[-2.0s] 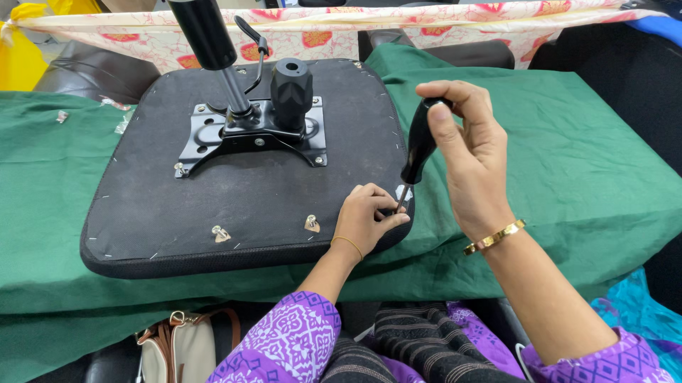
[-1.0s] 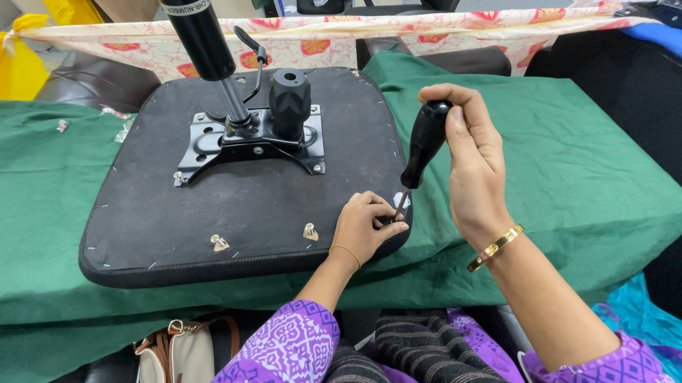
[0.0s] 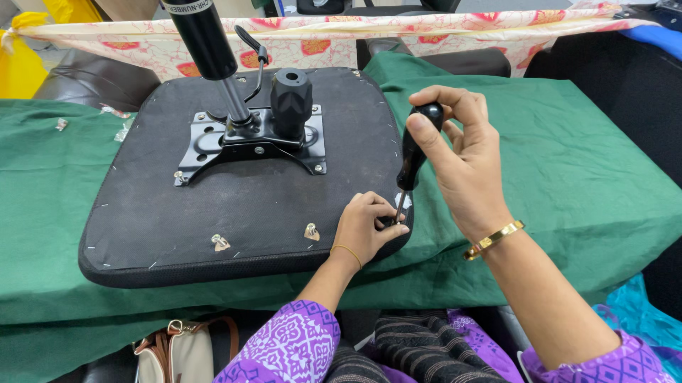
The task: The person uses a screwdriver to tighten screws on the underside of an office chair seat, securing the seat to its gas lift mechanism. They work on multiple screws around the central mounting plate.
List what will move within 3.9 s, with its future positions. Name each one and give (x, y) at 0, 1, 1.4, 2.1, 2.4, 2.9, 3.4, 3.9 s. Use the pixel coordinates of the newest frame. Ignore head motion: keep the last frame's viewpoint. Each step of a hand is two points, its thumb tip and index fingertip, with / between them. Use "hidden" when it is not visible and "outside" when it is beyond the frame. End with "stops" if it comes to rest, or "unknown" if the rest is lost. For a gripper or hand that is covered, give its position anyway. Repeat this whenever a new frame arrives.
right hand: (415, 121)/(414, 105) (421, 113)/(429, 103) (413, 122)/(432, 112) (409, 107)/(411, 104) (441, 95)/(423, 99) (420, 111)/(429, 103) (440, 102)/(426, 100) (401, 116)/(427, 114)

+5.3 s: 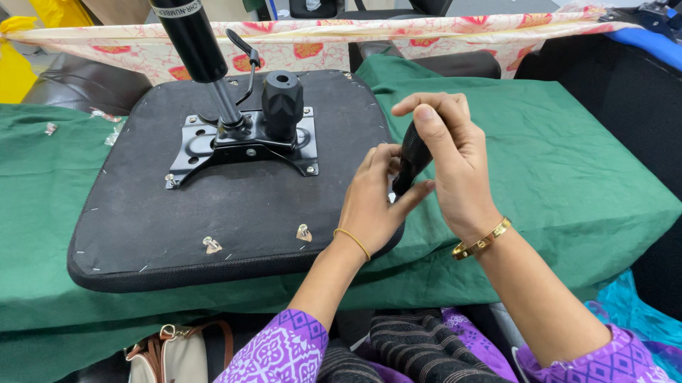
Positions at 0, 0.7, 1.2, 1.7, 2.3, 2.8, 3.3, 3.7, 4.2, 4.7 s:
black-handled screwdriver: (413, 155) (418, 154) (423, 152) (417, 159) (406, 153) (407, 150) (411, 149) (403, 150) (380, 155) (383, 156)
left hand: (433, 182)/(403, 155) (427, 181)/(405, 159) (422, 188)/(406, 162) (400, 223)/(385, 201) (399, 226)/(395, 217) (394, 226)/(397, 212) (393, 228)/(399, 211) (397, 226)/(400, 213) (399, 224)/(399, 212) (401, 223)/(400, 214)
right hand: (422, 111)/(400, 116) (440, 110)/(436, 105) (458, 103)/(435, 111) (433, 102)/(427, 112) (412, 107)/(420, 103) (425, 103)/(415, 105) (427, 105)/(417, 101) (402, 117)/(411, 107) (404, 114)/(390, 112) (374, 126)/(376, 118)

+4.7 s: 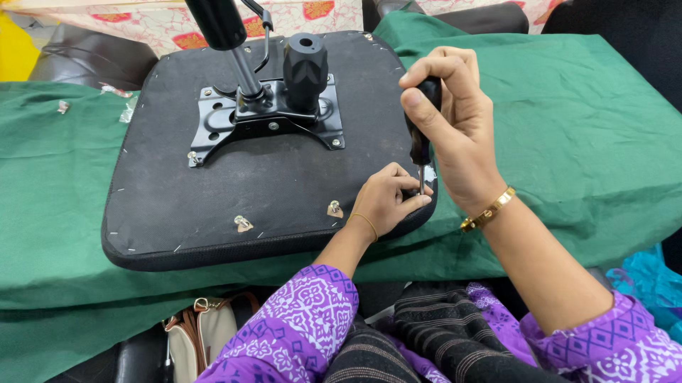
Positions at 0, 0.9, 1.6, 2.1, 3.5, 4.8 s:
black-handled screwdriver: (418, 131) (442, 116) (450, 120) (438, 125) (445, 116) (453, 114)
right hand: (408, 97)/(409, 88) (463, 71)/(451, 63) (482, 66)/(461, 62) (447, 84)/(439, 73) (474, 49)/(437, 54) (495, 51)/(463, 55)

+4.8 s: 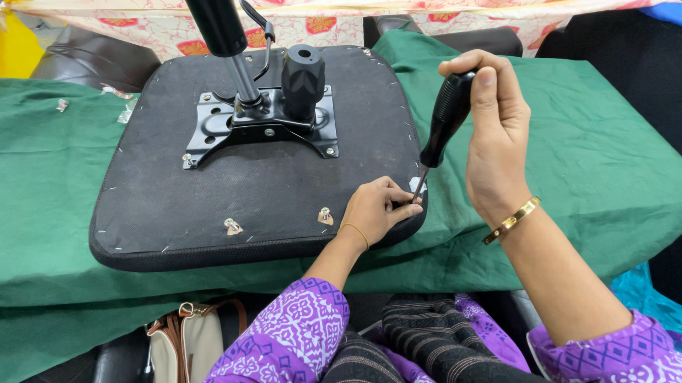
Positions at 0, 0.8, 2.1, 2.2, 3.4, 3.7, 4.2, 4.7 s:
right hand: (484, 69)/(454, 71) (452, 88)/(431, 83) (460, 89)/(440, 83) (436, 99)/(441, 83) (438, 95)/(442, 85) (469, 87)/(459, 78) (459, 90)/(476, 79) (425, 101)/(448, 82)

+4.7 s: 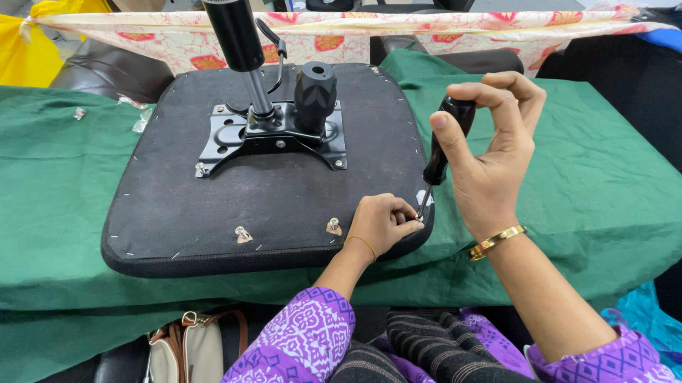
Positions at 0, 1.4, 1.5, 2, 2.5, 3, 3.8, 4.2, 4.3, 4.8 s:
black-handled screwdriver: (441, 149) (456, 148) (454, 148) (447, 149) (445, 145) (456, 142) (457, 145) (448, 152) stops
right hand: (432, 118)/(454, 101) (473, 107)/(486, 106) (469, 107)/(485, 108) (489, 106)/(476, 104) (452, 118)/(477, 98) (482, 111)/(480, 91) (490, 120)/(487, 92) (455, 121)/(468, 111) (464, 115)/(465, 105) (472, 110)/(468, 105)

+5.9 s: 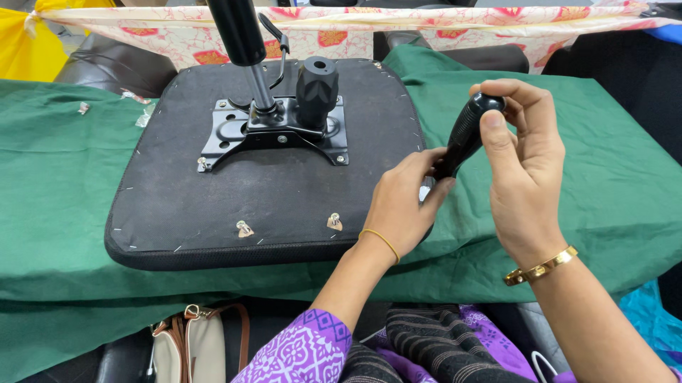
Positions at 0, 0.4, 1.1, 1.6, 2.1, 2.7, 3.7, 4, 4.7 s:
left hand: (457, 180)/(451, 147) (463, 189)/(441, 154) (459, 178)/(449, 138) (465, 187)/(443, 150) (462, 186)/(434, 162) (424, 218)/(414, 206) (425, 220)/(414, 213) stops
right hand: (487, 114)/(489, 89) (477, 118)/(479, 97) (491, 120)/(486, 89) (468, 123)/(471, 94) (456, 127)/(468, 99) (483, 108)/(479, 97) (462, 99)/(486, 107) (488, 97)/(483, 85) (481, 87)/(477, 88)

